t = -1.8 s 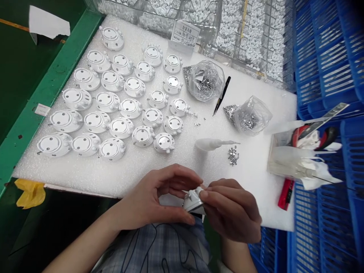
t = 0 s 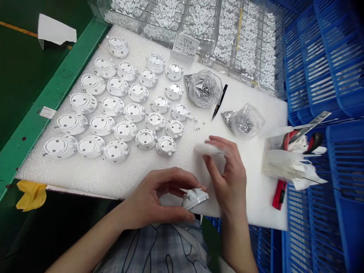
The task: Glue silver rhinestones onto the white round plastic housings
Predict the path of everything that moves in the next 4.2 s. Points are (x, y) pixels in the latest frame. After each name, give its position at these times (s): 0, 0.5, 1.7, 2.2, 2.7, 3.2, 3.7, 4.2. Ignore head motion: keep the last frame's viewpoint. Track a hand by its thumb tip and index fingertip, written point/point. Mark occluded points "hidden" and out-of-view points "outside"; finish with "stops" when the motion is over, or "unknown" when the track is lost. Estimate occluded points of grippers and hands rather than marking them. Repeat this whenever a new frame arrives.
white round plastic housing: (195, 199) (196, 187) (197, 183) stops
translucent glue bottle: (207, 149) (290, 154) (266, 193) (267, 193) (290, 172) (252, 155) (272, 191) (265, 196)
left hand: (199, 223)/(201, 190) (196, 176)/(195, 170) (199, 171)/(193, 167) (199, 171)/(194, 168) (199, 171)/(193, 168) (196, 170)/(192, 165) (200, 172)/(194, 167) (202, 172)/(196, 167)
right hand: (206, 160)/(213, 144) (328, 156)/(273, 158) (252, 179)/(247, 204) (254, 178)/(251, 205) (315, 174)/(262, 178) (227, 157)/(232, 153) (272, 178)/(259, 195) (248, 181)/(247, 204)

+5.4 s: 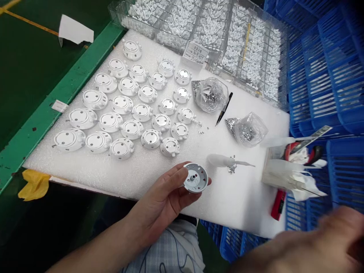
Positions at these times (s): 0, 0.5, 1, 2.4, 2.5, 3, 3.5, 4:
white round plastic housing: (195, 177) (197, 180) (201, 184) (199, 182) (200, 183) (200, 183) (202, 187) (206, 211)
thin metal rod: (310, 192) (312, 194) hidden hidden hidden hidden (274, 199) (281, 195)
left hand: (191, 165)/(195, 167) (194, 167)/(195, 166) (203, 172)/(197, 169) (200, 169)/(200, 169) (199, 170)/(199, 170) (199, 171)/(199, 170) (207, 180)/(200, 171) (213, 233)/(210, 202)

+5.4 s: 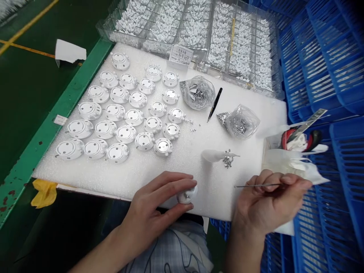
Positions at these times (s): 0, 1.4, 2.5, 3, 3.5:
white round plastic housing: (187, 194) (142, 168) stops
thin metal rod: (264, 185) (209, 223) (273, 213) (346, 192) (318, 187)
left hand: (194, 201)/(199, 187) (184, 222)/(187, 237) unknown
right hand: (313, 180)/(283, 185) (245, 214)/(229, 220) (338, 224)/(308, 225) outside (320, 199)/(310, 191)

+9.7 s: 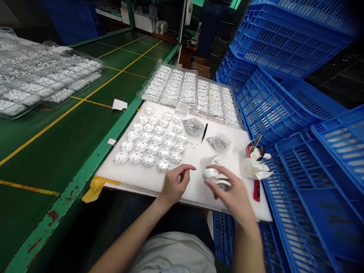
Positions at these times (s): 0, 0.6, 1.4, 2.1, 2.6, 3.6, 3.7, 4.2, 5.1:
translucent glue bottle: (206, 162) (206, 162) (208, 160) (204, 161) (206, 161) (210, 153) stops
white round plastic housing: (211, 174) (197, 175) stops
white round plastic housing: (224, 184) (229, 182) (234, 181) stops
left hand: (188, 171)/(197, 172) (199, 172)/(200, 166) (198, 182)/(199, 172) (199, 178)/(196, 171) stops
right hand: (201, 179)/(202, 171) (234, 180)/(230, 168) (207, 161)/(209, 157) (219, 156)/(218, 159) (208, 162)/(202, 157) (223, 157)/(223, 160) (226, 157)/(226, 160) (219, 158)/(219, 161) (212, 175)/(209, 177)

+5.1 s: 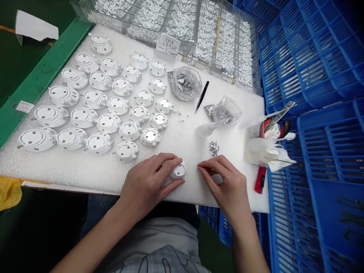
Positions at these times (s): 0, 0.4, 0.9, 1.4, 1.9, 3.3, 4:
tiny silver rhinestone: hidden hidden hidden (197, 169) (197, 171) (188, 171) hidden
left hand: (181, 174)/(180, 162) (177, 177)/(182, 163) (178, 176)/(180, 164) (178, 176)/(180, 163) (184, 183)/(180, 164) (187, 182)/(184, 164) (186, 180)/(182, 161)
right hand: (203, 167)/(199, 169) (201, 167)/(197, 171) (202, 171)/(198, 173) (204, 171)/(198, 170) (199, 173)/(195, 174) (188, 177)/(188, 178) (190, 174)/(182, 165)

